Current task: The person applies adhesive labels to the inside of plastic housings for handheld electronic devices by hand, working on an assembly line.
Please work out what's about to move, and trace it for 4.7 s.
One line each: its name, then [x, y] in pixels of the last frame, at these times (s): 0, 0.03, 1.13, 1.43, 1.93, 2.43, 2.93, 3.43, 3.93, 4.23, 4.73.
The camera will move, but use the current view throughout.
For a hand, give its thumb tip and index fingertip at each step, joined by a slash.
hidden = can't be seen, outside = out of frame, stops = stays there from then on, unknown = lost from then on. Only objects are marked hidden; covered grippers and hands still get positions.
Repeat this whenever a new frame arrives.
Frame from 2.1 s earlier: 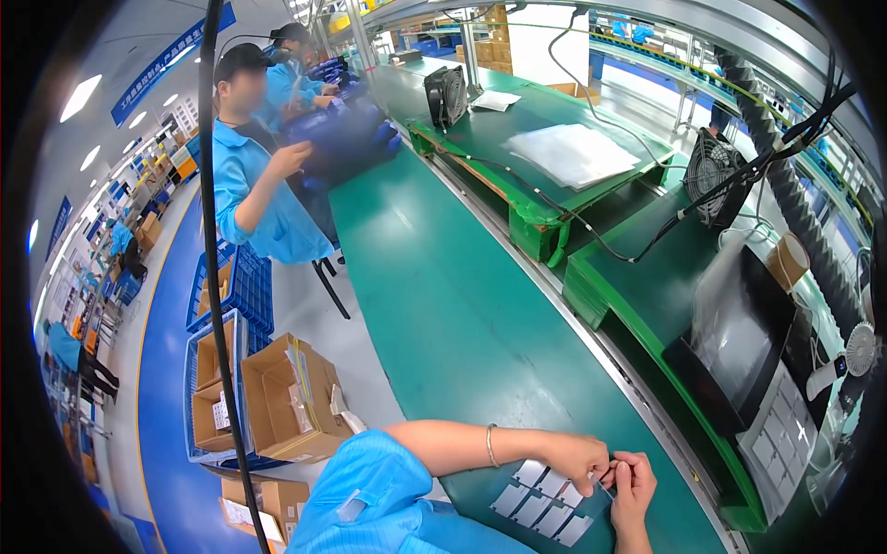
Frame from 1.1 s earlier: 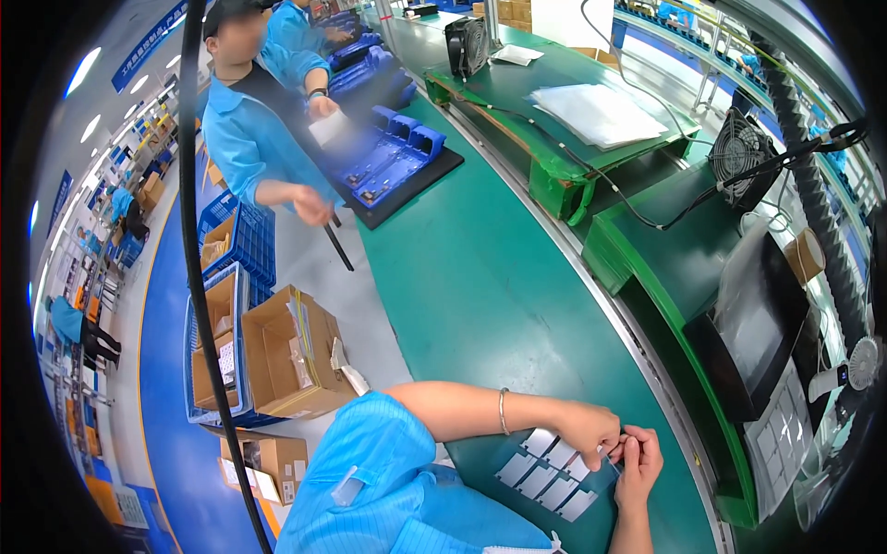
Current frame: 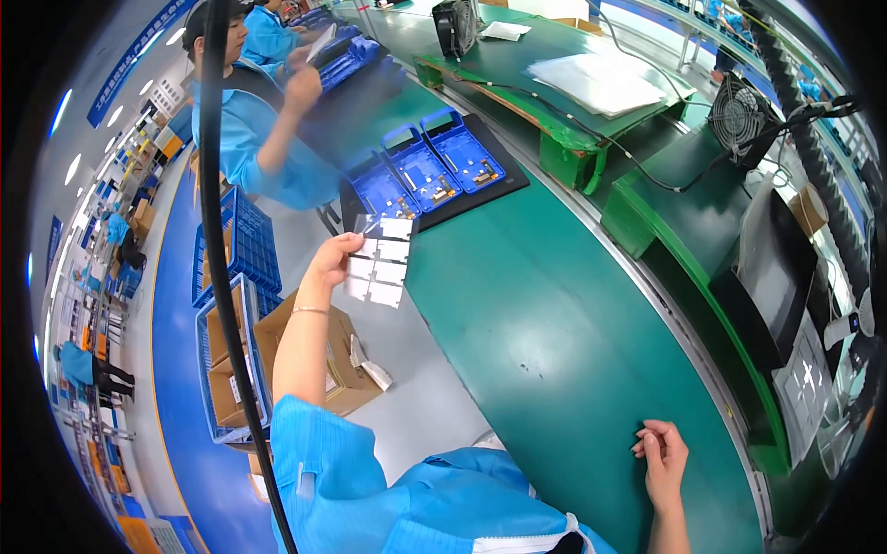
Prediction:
clear backing sheet of labels: [380, 260] [380, 263] [509, 486] [616, 501] [620, 488] [612, 506] stops
black foam tray: [437, 183] [437, 183] [627, 433] [644, 435] stops
blue plastic housing: [378, 190] [378, 190] [604, 451] [623, 456] [623, 456] [616, 467] [616, 469] [617, 467] [618, 464] stops
blue plastic housing: [420, 169] [420, 169] [648, 395] [644, 410] stops
blue plastic housing: [463, 151] [463, 151] [690, 355] [681, 361] stops
left hand: [362, 239]/[365, 244] [365, 237]/[368, 242] [508, 466]/[519, 448] [604, 486]/[634, 461] [607, 473]/[616, 465] [579, 485]/[589, 477] [573, 491]/[586, 478] [581, 497]/[591, 482] stops
right hand: [649, 436]/[645, 426] [648, 435]/[644, 425] [698, 451]/[706, 436] [653, 496]/[690, 456] [636, 493]/[643, 480] [646, 485]/[655, 483] [646, 486]/[662, 483] [642, 479]/[655, 477] stops

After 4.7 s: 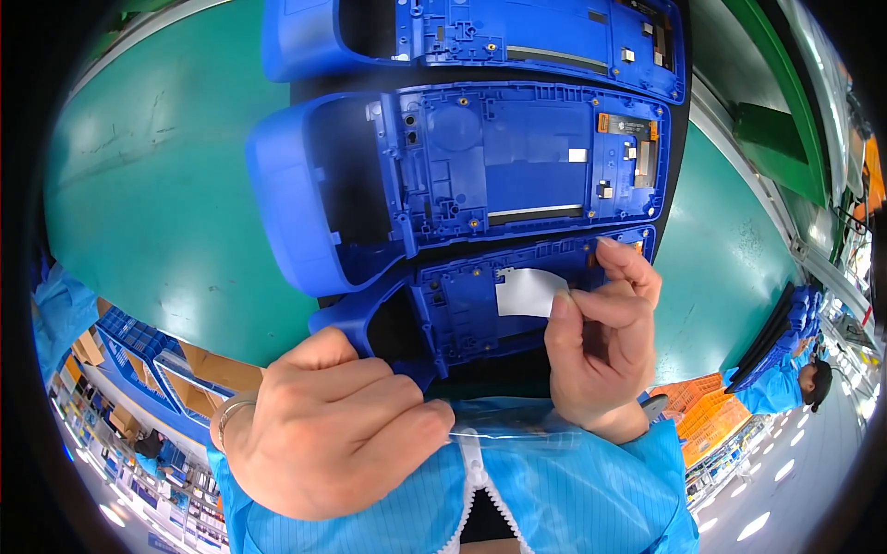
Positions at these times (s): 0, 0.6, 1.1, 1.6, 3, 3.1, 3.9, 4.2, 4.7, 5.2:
clear backing sheet of labels: [513, 420] [511, 430] [485, 396] [433, 321] [465, 370] [466, 371] [444, 383] [471, 386] [443, 370] [454, 352]
blue plastic housing: [485, 298] [488, 301] [506, 307] stops
blue plastic housing: [464, 166] [464, 166] [464, 166] [464, 166] [479, 195] [479, 194] [475, 188] stops
blue plastic housing: [478, 28] [478, 28] [478, 28] [494, 12] [457, 63] [457, 63] [457, 63] [457, 63] [474, 54] [451, 89]
white adhesive label: hidden hidden hidden [655, 290] [534, 192] [533, 193] [526, 174] stops
white adhesive label: hidden hidden hidden hidden hidden hidden hidden hidden [586, 388] [524, 52]
left hand: [438, 451]/[425, 423] [436, 450]/[424, 423] [447, 393]/[452, 364] [353, 193]/[335, 166] [336, 370]/[312, 325] [337, 372]/[309, 327] [398, 349]/[409, 296] [428, 340]/[410, 311] [399, 255]/[346, 239] [422, 318]/[361, 284]
right hand: [552, 293]/[570, 298] [583, 281]/[620, 271] [520, 386]/[522, 347] [673, 318]/[706, 343] [560, 191]/[578, 184] [560, 192]/[577, 184] [560, 317]/[638, 177] [507, 337]/[494, 255] [631, 465]/[653, 515] [556, 53]/[578, 45]

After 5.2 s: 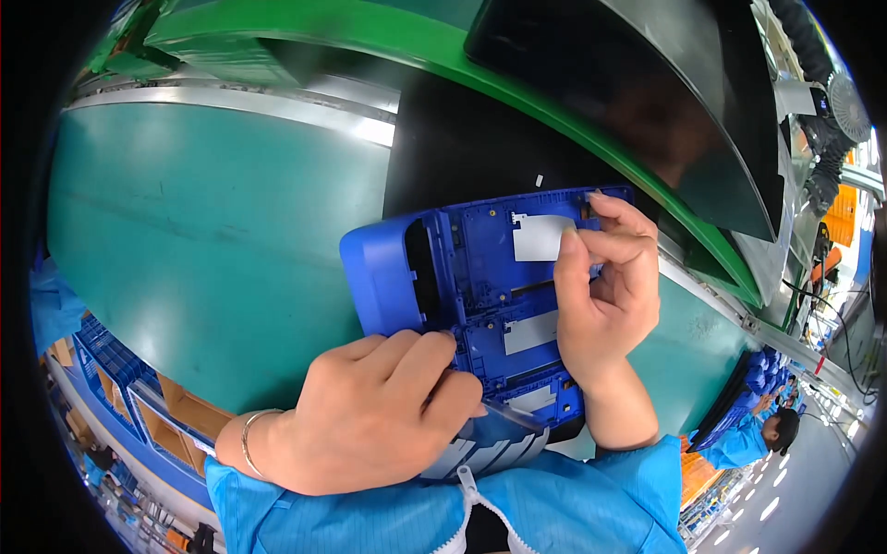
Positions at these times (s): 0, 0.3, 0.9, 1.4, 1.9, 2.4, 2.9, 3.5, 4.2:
clear backing sheet of labels: [488, 436] [492, 438] [496, 438] [497, 440] [497, 435] [493, 448] [413, 438] [430, 423] [546, 415]
black foam tray: [506, 249] [506, 249] [506, 249] [506, 249] [506, 249] [506, 249] [511, 284] [633, 380] [735, 471]
blue plastic housing: [516, 404] [516, 404] [516, 404] [516, 404] [516, 404] [516, 404] [522, 410] [603, 400] [721, 456]
blue plastic housing: [499, 346] [499, 346] [499, 346] [499, 346] [499, 346] [499, 346] [521, 342] [641, 374] [712, 448]
blue plastic housing: [485, 256] [484, 256] [482, 255] [485, 255] [489, 251] [494, 254] [516, 230] [675, 361] [701, 440]
white adhesive label: [531, 400] [531, 400] [531, 400] [531, 400] [531, 400] [531, 400] [524, 398] [596, 391] hidden
white adhesive label: [531, 332] [531, 332] [531, 332] [531, 332] [531, 332] [531, 332] [537, 330] [647, 386] hidden
white adhesive label: [541, 238] [542, 237] [539, 237] [537, 239] [539, 235] [536, 234] [536, 223] [678, 372] hidden
left hand: [463, 415]/[432, 398] [464, 421]/[431, 401] [465, 422]/[427, 402] [465, 422]/[425, 403] [471, 417]/[429, 401] [466, 415]/[429, 399] [318, 369]/[327, 380] [415, 386]/[402, 374] [424, 369]/[421, 374]
right hand: [561, 238]/[578, 240] [567, 235]/[575, 234] [564, 235]/[573, 235] [562, 240]/[570, 240] [562, 237]/[570, 236] [570, 236]/[610, 227] [620, 329]/[643, 300] [638, 432]/[645, 428] [680, 439]/[684, 384]

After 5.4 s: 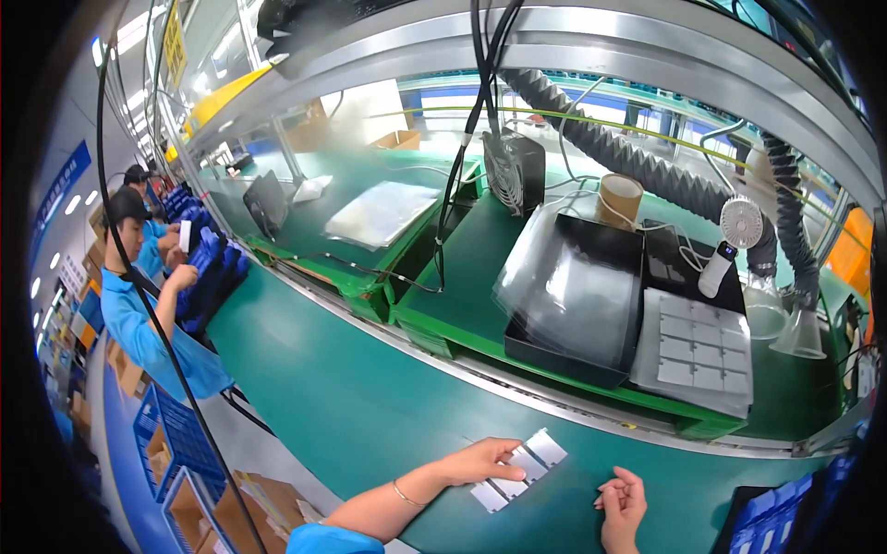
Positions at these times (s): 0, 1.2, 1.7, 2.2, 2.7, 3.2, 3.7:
clear backing sheet of labels: [520, 471] [513, 485] [521, 490] [524, 492] [525, 492] [513, 485] [305, 462]
left hand: [525, 473]/[535, 462] [521, 485]/[530, 473] [530, 484]/[534, 471] [539, 484]/[542, 471] [538, 488]/[537, 476] [519, 489]/[517, 474] [305, 453]/[305, 448]

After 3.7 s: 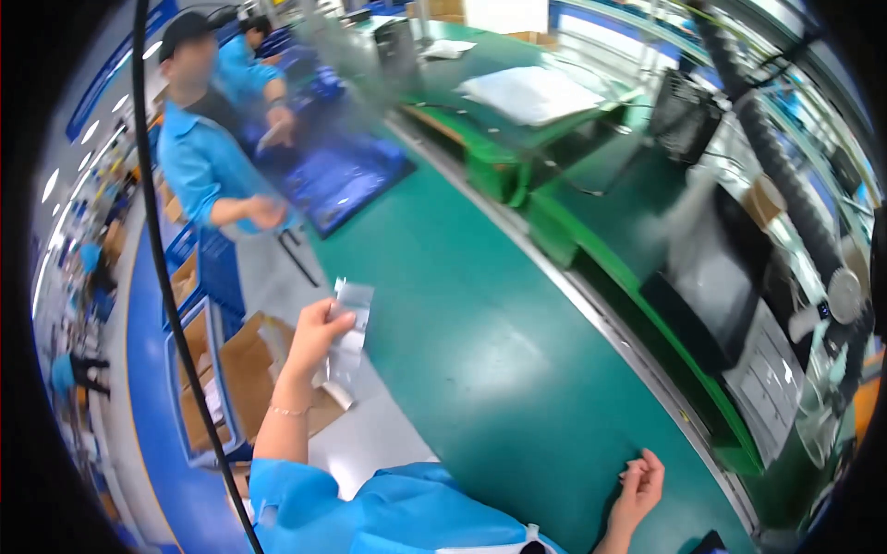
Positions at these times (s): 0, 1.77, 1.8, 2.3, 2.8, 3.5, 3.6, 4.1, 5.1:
clear backing sheet of labels: [346, 330] [420, 490] [418, 501] [495, 490] [560, 407] [556, 515] [550, 520] [544, 514] [521, 529]
black foam tray: [340, 183] [404, 343] [411, 350] [569, 441] [569, 438] [575, 446] stops
blue plastic housing: [322, 198] [401, 354] [406, 358] [561, 470] [555, 480] [555, 480] [555, 480] [555, 480] [541, 495]
blue plastic housing: [344, 177] [427, 302] [432, 308] [600, 420] [576, 448] stops
blue plastic housing: [366, 157] [442, 256] [447, 260] [624, 362] [621, 367] [593, 391] stops
left hand: [351, 320]/[352, 314] [410, 486]/[412, 481] [408, 495]/[410, 491] [478, 467]/[486, 453] [554, 389]/[565, 379] [529, 509]/[543, 495] [526, 514]/[540, 503] [521, 498]/[531, 490] [489, 522]/[503, 507]
right hand: [635, 466]/[642, 454] [457, 363]/[482, 348] [461, 369]/[490, 352] [622, 484]/[639, 466] [650, 397]/[671, 361] [557, 519]/[576, 486] [553, 523]/[569, 494] [539, 539]/[545, 538] [566, 507]/[576, 508]

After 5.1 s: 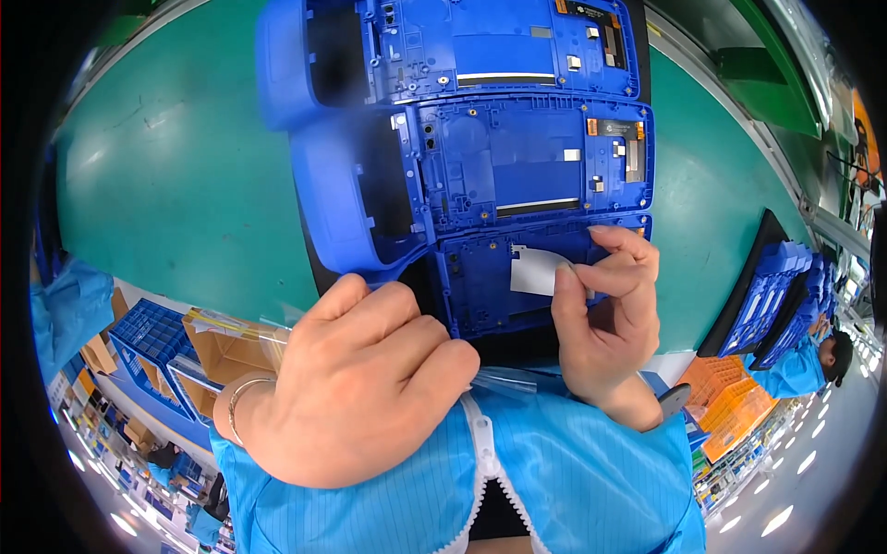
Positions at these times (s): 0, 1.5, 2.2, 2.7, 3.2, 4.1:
clear backing sheet of labels: [502, 381] [544, 337] [513, 308] [495, 317] [505, 343] [504, 343]
blue plastic housing: [499, 281] [494, 259] stops
white adhesive label: [538, 271] [540, 250] stops
white adhesive label: hidden hidden hidden [525, 510] [531, 145] [528, 146]
left hand: [445, 396]/[442, 369] [490, 360]/[477, 298] [447, 315]/[447, 262] [409, 323]/[401, 287] [423, 363]/[403, 320] [423, 366]/[396, 323]
right hand: [557, 273]/[574, 277] [525, 368]/[535, 289] [537, 318]/[522, 240] [585, 368]/[600, 355] [564, 168]/[581, 159] [556, 171]/[572, 161]

